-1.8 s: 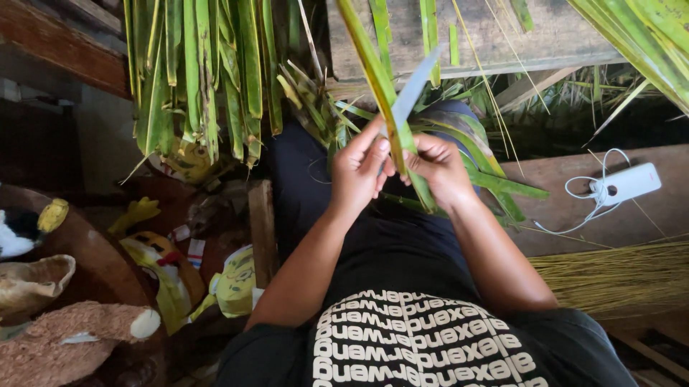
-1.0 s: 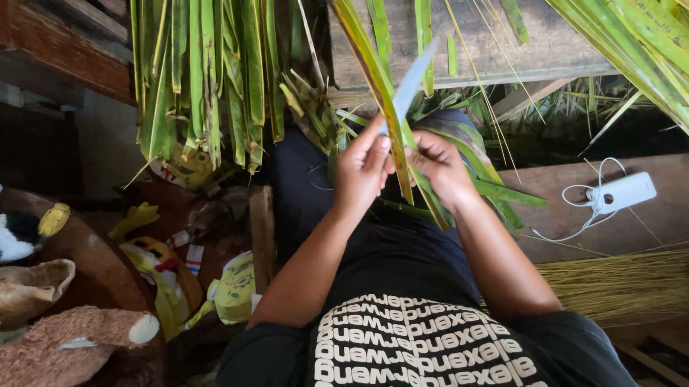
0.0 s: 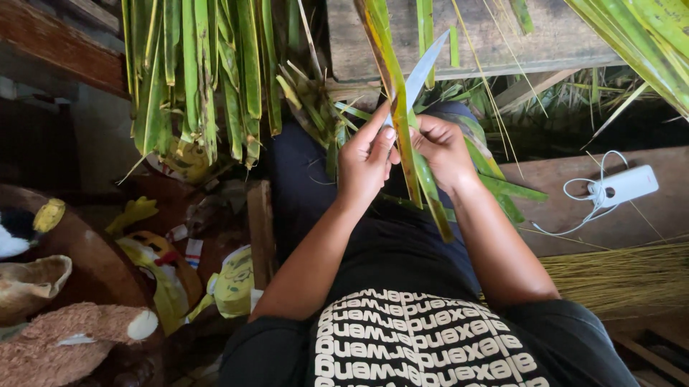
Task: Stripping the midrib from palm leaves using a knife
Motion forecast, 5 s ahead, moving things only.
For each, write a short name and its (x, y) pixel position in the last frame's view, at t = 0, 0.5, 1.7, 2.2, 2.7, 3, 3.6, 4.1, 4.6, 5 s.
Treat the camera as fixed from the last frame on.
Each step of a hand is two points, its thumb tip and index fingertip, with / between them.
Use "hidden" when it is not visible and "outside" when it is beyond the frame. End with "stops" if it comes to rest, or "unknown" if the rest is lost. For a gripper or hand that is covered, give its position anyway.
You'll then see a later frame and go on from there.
knife with black handle: (406, 99) (409, 107) (391, 95) (365, 74) (387, 80) (362, 73) (357, 81) (384, 99) (372, 99) (388, 108)
left hand: (390, 132)/(387, 104) (397, 138)/(396, 111) (375, 123)/(376, 98) (359, 102)/(353, 72) (377, 109)/(373, 79) (357, 100)/(348, 73) (352, 105)/(353, 84) (379, 122)/(381, 102) (368, 118)/(374, 106) (383, 128)/(388, 112)
right hand: (401, 129)/(397, 136) (405, 134)/(403, 138) (397, 135)/(395, 142) (397, 144)/(393, 149) (392, 113)/(393, 122) (396, 128)/(397, 140) (391, 130)/(393, 141) (392, 121)/(395, 141) (398, 119)/(392, 123) (393, 122)/(391, 126)

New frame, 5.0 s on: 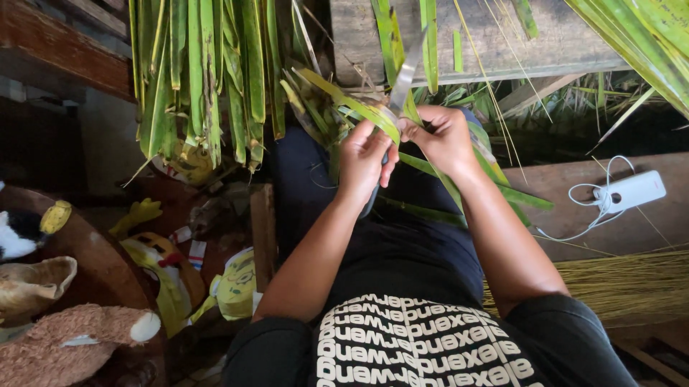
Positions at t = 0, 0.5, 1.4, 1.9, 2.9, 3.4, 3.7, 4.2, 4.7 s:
knife with black handle: (392, 112) (364, 94) (361, 92) (345, 95) (368, 162) (362, 143) (401, 143) (375, 108) (370, 89)
palm leaflet with thin midrib: (410, 114) (410, 116) (420, 119) (435, 123) (394, 127) (419, 94) (429, 124) (401, 127) (426, 129)
left hand: (387, 132)/(392, 116) (362, 119)/(370, 116) (357, 115)/(364, 101) (350, 119)/(334, 92) (372, 172)/(358, 124) (359, 160)/(331, 100) (400, 154)/(382, 106) (374, 116)/(375, 102) (371, 100)/(332, 52)
right hand: (397, 126)/(395, 130) (405, 128)/(398, 128) (411, 127)/(411, 125) (423, 133)/(422, 129) (384, 152)/(380, 143) (411, 108)/(406, 111) (393, 144)/(389, 141) (416, 155)/(409, 126) (447, 154)/(436, 158)

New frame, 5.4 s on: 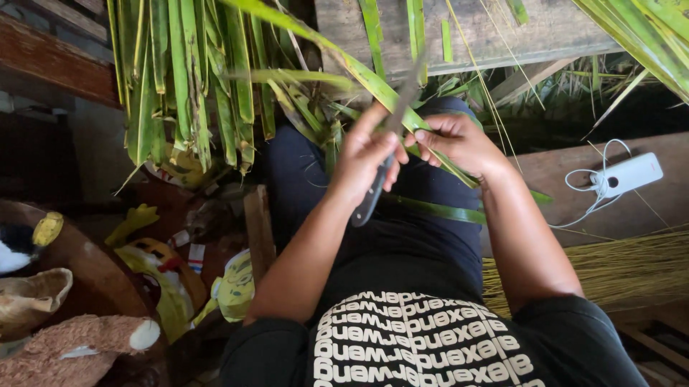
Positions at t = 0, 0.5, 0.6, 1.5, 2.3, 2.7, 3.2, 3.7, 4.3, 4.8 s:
knife with black handle: (392, 131) (401, 150) (403, 153) (400, 141) (398, 128) (378, 102) (372, 117) (359, 98) stops
palm leaflet with thin midrib: (388, 99) (390, 103) (392, 104) (387, 113) (386, 113) (385, 108) (383, 109) (377, 117) stops
left hand: (393, 135)/(391, 104) (401, 156)/(403, 113) (402, 161)/(403, 113) (398, 143)/(404, 111) (395, 137)/(394, 115) (375, 119)/(369, 94) (374, 125)/(368, 93) (361, 116)/(344, 85) stops
right hand: (416, 135)/(417, 145) (421, 132)/(419, 141) (423, 132)/(420, 138) (422, 130)/(419, 125) (417, 138)/(411, 135) (412, 140)/(409, 135) (410, 138)/(402, 133) (406, 141)/(398, 114) (391, 130)/(386, 123) (396, 139)/(387, 121)

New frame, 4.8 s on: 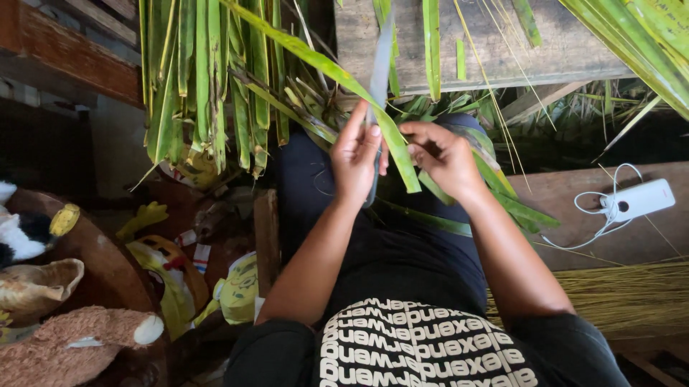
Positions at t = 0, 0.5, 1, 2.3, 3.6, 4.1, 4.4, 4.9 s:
knife with black handle: (376, 108) (391, 117) (364, 104) (360, 100) (405, 125) (368, 104) (399, 122) (392, 114)
palm leaflet with thin midrib: (392, 131) (397, 128) (390, 129) (391, 124) (412, 124) (399, 125) stops
left hand: (376, 131)/(362, 100) (389, 139)/(378, 109) (368, 124)/(356, 98) (361, 119)/(346, 90) (405, 144)/(394, 108) (369, 122)/(351, 89) (399, 142)/(386, 104) (391, 139)/(378, 104)
right hand: (411, 150)/(403, 132) (402, 128)/(394, 123) (403, 141)/(397, 129) (405, 135)/(396, 128) (413, 124)/(408, 120) (415, 140)/(408, 136) (416, 136)/(409, 132) (414, 134)/(410, 129)

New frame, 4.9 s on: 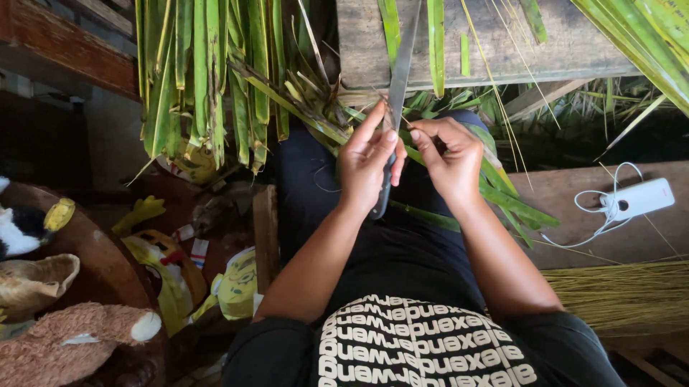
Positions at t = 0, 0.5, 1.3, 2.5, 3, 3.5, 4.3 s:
knife with black handle: (394, 110) (404, 116) (360, 103) (387, 109) (387, 108) (405, 127) (360, 94)
left hand: (392, 136)/(380, 99) (401, 141)/(387, 99) (365, 123)/(340, 83) (389, 131)/(377, 89) (384, 133)/(372, 92) (403, 146)/(392, 98) (362, 123)/(349, 79)

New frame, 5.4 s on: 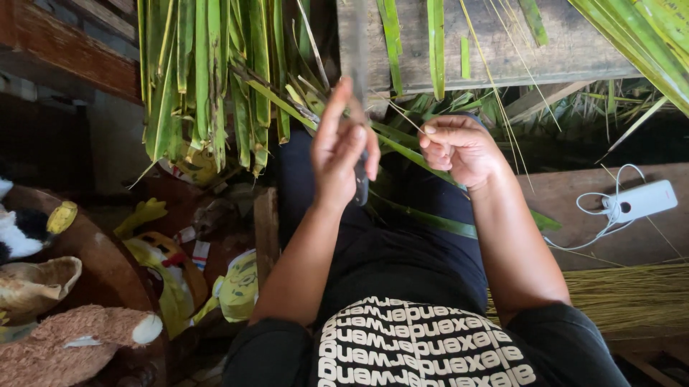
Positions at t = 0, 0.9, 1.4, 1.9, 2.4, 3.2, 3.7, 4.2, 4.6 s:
knife with black handle: (357, 97) (404, 135) (423, 132) (380, 111) (379, 107) (415, 133) (385, 121) (378, 112) (342, 104)
palm leaflet with thin midrib: (409, 120) (418, 132) (413, 119) (410, 120) (409, 121) (419, 129) (406, 121) stops
left hand: (360, 125)/(340, 68) (396, 150)/(400, 106) (411, 159)/(408, 101) (375, 132)/(368, 90) (373, 133)/(362, 85) (405, 156)/(405, 110) (381, 141)/(374, 101) (379, 138)/(366, 94) (349, 126)/(323, 88)
right hand: (430, 128)/(422, 136) (431, 135)/(427, 149) (430, 126)/(427, 132) (425, 124)/(423, 138) (427, 134)/(421, 138) (414, 133)/(415, 130) stops

